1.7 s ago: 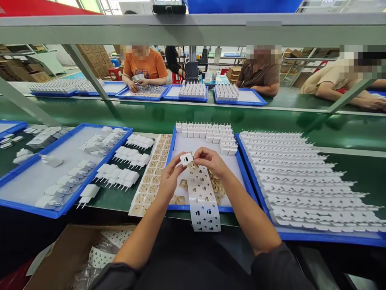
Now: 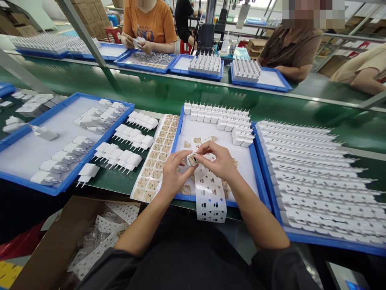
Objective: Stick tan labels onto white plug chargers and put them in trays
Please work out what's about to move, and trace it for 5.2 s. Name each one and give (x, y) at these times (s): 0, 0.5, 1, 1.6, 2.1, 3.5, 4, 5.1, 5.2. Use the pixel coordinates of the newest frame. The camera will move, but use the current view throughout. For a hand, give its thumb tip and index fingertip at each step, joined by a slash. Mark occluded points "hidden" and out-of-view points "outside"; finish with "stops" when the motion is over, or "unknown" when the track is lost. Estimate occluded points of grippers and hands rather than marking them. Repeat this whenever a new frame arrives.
white label backing sheet: (210, 189) (210, 189) (210, 189) (210, 189) (210, 189) (209, 181) (217, 184) (220, 187) (220, 188)
white plug charger: (192, 160) (192, 160) (193, 162) (192, 162) (188, 164) (94, 176) stops
left hand: (195, 165)/(193, 152) (195, 166)/(189, 155) (194, 165)/(191, 157) (196, 167)/(189, 156) (192, 168)/(186, 155) (195, 145)/(197, 137) (203, 140)/(201, 137) (205, 142)/(199, 145) (205, 142)/(200, 145)
right hand: (196, 156)/(198, 155) (199, 153)/(198, 149) (195, 157)/(194, 156) (197, 159)/(196, 159) (226, 152)/(225, 153) (207, 144)/(207, 136) (213, 141)/(210, 133) (204, 144)/(203, 146) (205, 145)/(203, 147)

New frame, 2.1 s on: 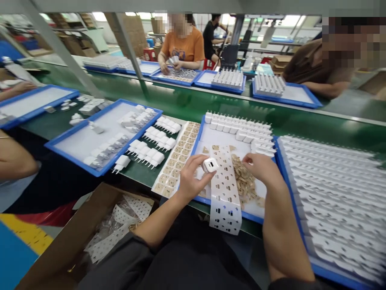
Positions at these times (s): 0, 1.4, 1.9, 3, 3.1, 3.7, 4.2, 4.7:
white label backing sheet: (224, 187) (225, 188) (232, 191) (236, 193) (237, 194) (236, 198) stops
white plug charger: (210, 165) (126, 166) stops
tan label: hidden (216, 148) (222, 148) (221, 151) (220, 151) (258, 138) (255, 140) (239, 163)
left hand: (212, 170)/(208, 157) (213, 152)/(215, 144) (221, 147)/(219, 145) (224, 149)/(217, 151) (224, 149)/(218, 152) (223, 138)/(221, 138) (246, 138)/(248, 134) (223, 145)/(217, 139)
right hand: (244, 161)/(243, 163) (225, 152)/(225, 144) (231, 150)/(229, 142) (223, 151)/(222, 152) (223, 151)/(222, 153) (265, 138)/(263, 139) (261, 140)/(258, 140) (243, 155)/(242, 155)

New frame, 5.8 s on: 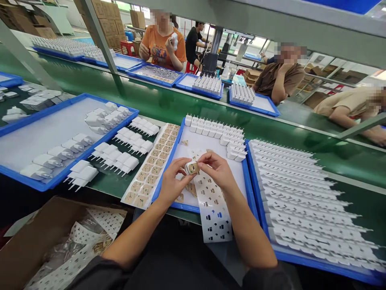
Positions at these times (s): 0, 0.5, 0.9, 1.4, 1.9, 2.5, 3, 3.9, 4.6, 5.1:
white label backing sheet: (212, 201) (212, 201) (212, 201) (212, 201) (212, 201) (212, 201) (212, 201) (212, 201) (210, 195) (167, 160)
white plug charger: (191, 168) (191, 168) (190, 168) (191, 167) (189, 168) (192, 171) (189, 169) (97, 175) stops
left hand: (195, 173)/(192, 161) (194, 173)/(192, 161) (194, 173)/(192, 162) (194, 173)/(190, 163) (193, 174)/(187, 164) (194, 174)/(190, 166) (194, 174)/(189, 165) (106, 175)/(100, 166) (201, 195)/(202, 181) (156, 174)/(155, 164)
right hand: (198, 164)/(200, 163) (198, 163)/(199, 164) (195, 164)/(198, 164) (200, 160)/(202, 159) (193, 167)/(190, 162) (195, 167)/(192, 164) (194, 172)/(194, 171) (211, 159)/(212, 160) (216, 161)/(211, 160) (218, 158)/(212, 155)

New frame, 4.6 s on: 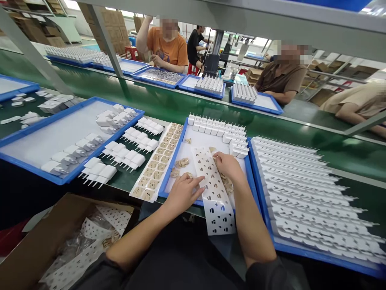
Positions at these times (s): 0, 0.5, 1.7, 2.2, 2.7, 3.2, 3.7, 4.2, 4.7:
white label backing sheet: (213, 188) (173, 155) hidden hidden hidden hidden hidden hidden hidden
full sheet of tan labels: (159, 160) (159, 160) (159, 160) (159, 160) (159, 160) (157, 159) (180, 163) (190, 176) (187, 168)
tan label: hidden hidden hidden hidden hidden hidden (188, 198) (195, 216) (199, 213)
left hand: (204, 189)/(205, 177) (162, 168)/(161, 159) (150, 223)/(159, 226) unknown
right hand: (219, 157)/(213, 157) (221, 154)/(215, 152) (208, 156)/(206, 154) (203, 145)/(203, 144) (141, 202)/(146, 186) (150, 170)/(152, 172) (206, 195)/(197, 191) (216, 218)/(211, 208) (213, 212)/(211, 205)

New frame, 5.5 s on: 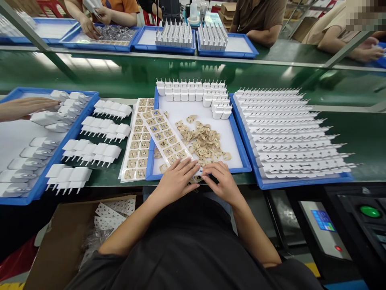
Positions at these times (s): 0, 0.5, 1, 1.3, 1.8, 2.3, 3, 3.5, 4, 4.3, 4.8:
tan label: (197, 178) (218, 138) (223, 138) (221, 140) (198, 157) (199, 155) (195, 155) (194, 155) (191, 154) (192, 157) (192, 158)
white plug charger: hidden hidden hidden (208, 124) (197, 148) (195, 153) (193, 153) (192, 152) stops
left hand: (199, 185)/(202, 166) (204, 165)/(208, 143) (220, 116)/(222, 110) (204, 125)/(197, 114) (189, 148)/(192, 138) (194, 162)/(193, 147) (194, 162)/(192, 147) (194, 162)/(192, 148) (192, 161)/(187, 149) (193, 162)/(187, 154) (192, 162)/(189, 157)
right hand: (205, 177)/(203, 178) (228, 136)/(226, 136) (231, 138)/(229, 137) (231, 139)/(229, 139) (206, 153)/(206, 152) (206, 151)/(208, 150) (202, 151)/(203, 151) (198, 151)/(201, 150) (197, 154)/(200, 145) (195, 154)/(197, 150) (195, 154)/(197, 153)

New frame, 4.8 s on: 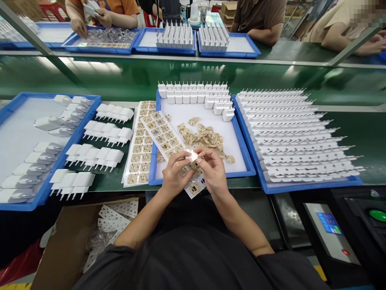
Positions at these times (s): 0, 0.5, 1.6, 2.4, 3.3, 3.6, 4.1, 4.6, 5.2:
white plug charger: (193, 159) (194, 160) (94, 181) stops
tan label: hidden hidden hidden (193, 180) (220, 159) (222, 155) (209, 171) (204, 167) (197, 166)
white plug charger: hidden hidden hidden hidden hidden (227, 115) (199, 158) (195, 163) (195, 166)
left hand: (195, 167)/(192, 163) (195, 169)/(189, 160) (101, 178)/(89, 173) (186, 182)/(192, 176) (231, 119)/(233, 108) (232, 123)/(226, 113) (193, 158)/(195, 152) (196, 171)/(197, 156) (199, 173)/(198, 158)
right hand: (198, 160)/(200, 158) (201, 157)/(198, 154) (216, 147)/(213, 143) (198, 183)/(195, 182) (227, 160)/(225, 160) (230, 159)/(228, 157) (214, 169)/(213, 168) (208, 165)/(208, 164) (205, 163)/(205, 162)

